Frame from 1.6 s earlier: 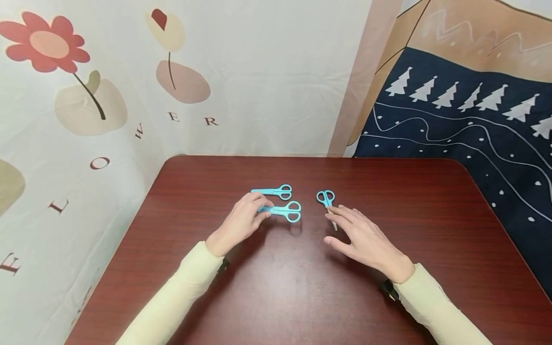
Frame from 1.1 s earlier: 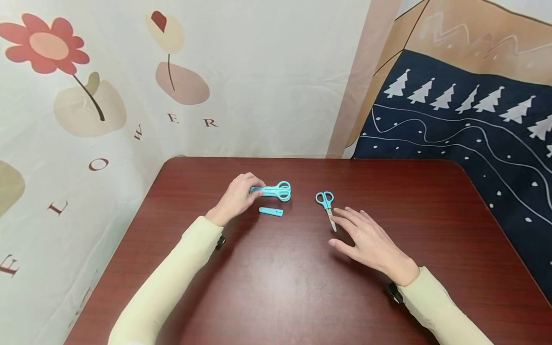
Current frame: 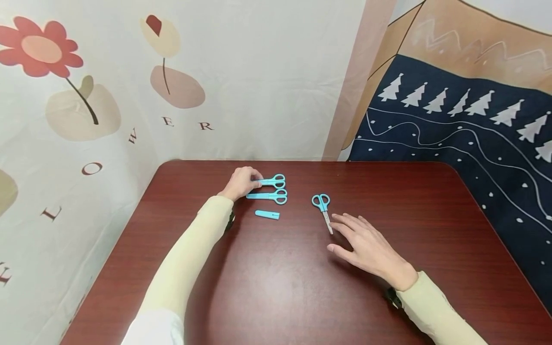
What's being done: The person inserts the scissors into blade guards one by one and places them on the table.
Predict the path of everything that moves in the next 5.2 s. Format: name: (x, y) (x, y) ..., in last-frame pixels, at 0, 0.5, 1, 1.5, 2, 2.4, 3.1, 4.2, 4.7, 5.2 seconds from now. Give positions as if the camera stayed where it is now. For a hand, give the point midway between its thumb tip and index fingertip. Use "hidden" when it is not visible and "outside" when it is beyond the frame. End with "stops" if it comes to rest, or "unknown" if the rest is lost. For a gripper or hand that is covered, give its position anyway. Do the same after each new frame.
blue-handled scissors: (324, 211) (324, 211) (324, 211) (324, 211) (324, 212) (324, 212) (328, 216) (333, 219) stops
blue plastic blade guard: (267, 215) (267, 215) (267, 215) (267, 215) (267, 215) (270, 215) (270, 220) (268, 225) stops
left hand: (253, 183) (253, 183) (255, 184) (258, 204) (260, 219) (265, 223) (266, 227) stops
right hand: (323, 237) (322, 236) (320, 230) (321, 216) (313, 212) (315, 213) (322, 217) (328, 222) (331, 223) (335, 223)

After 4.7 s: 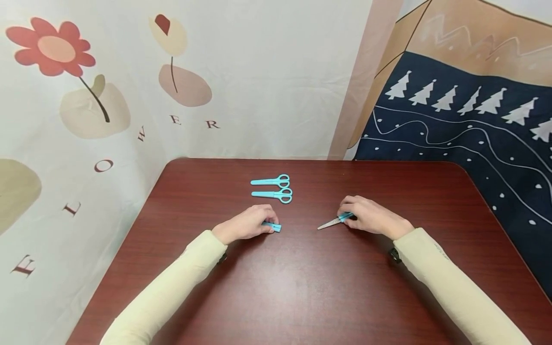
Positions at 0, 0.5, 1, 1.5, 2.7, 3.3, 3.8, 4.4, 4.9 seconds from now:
blue-handled scissors: (340, 219) (342, 219) (340, 224) (336, 225) (326, 232) (322, 233) (318, 232) stops
blue plastic blade guard: (272, 226) (272, 224) (274, 225) (277, 224) (281, 230) (283, 231) (284, 231) (287, 232) (289, 232)
left hand: (268, 231) (268, 229) (270, 228) (275, 226) (280, 233) (281, 234) (282, 235) (285, 236) (287, 235)
right hand: (335, 222) (339, 222) (338, 228) (332, 230) (323, 237) (319, 237) (316, 236) stops

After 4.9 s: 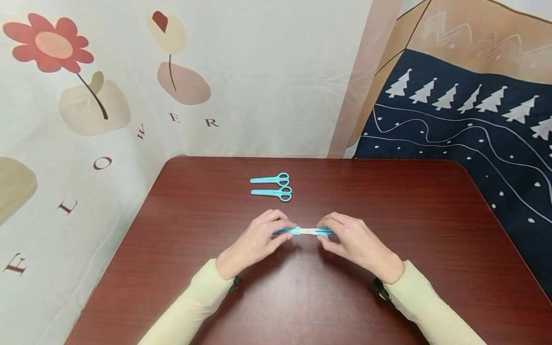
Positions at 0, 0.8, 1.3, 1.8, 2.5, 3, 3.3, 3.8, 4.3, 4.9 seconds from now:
right hand: (312, 235) (310, 235) (308, 236) (306, 235) (305, 236) stops

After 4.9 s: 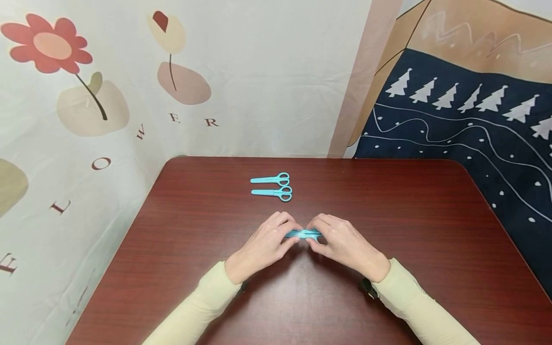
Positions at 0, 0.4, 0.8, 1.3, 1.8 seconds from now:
blue-handled scissors: (309, 234) (306, 235) (295, 225) (277, 213) (275, 212)
blue plastic blade guard: (294, 234) (292, 234) (280, 224) (264, 212) (263, 210)
left hand: (293, 237) (291, 236) (277, 226) (261, 215) (259, 212)
right hand: (301, 237) (299, 237) (311, 227) (325, 226) (329, 226)

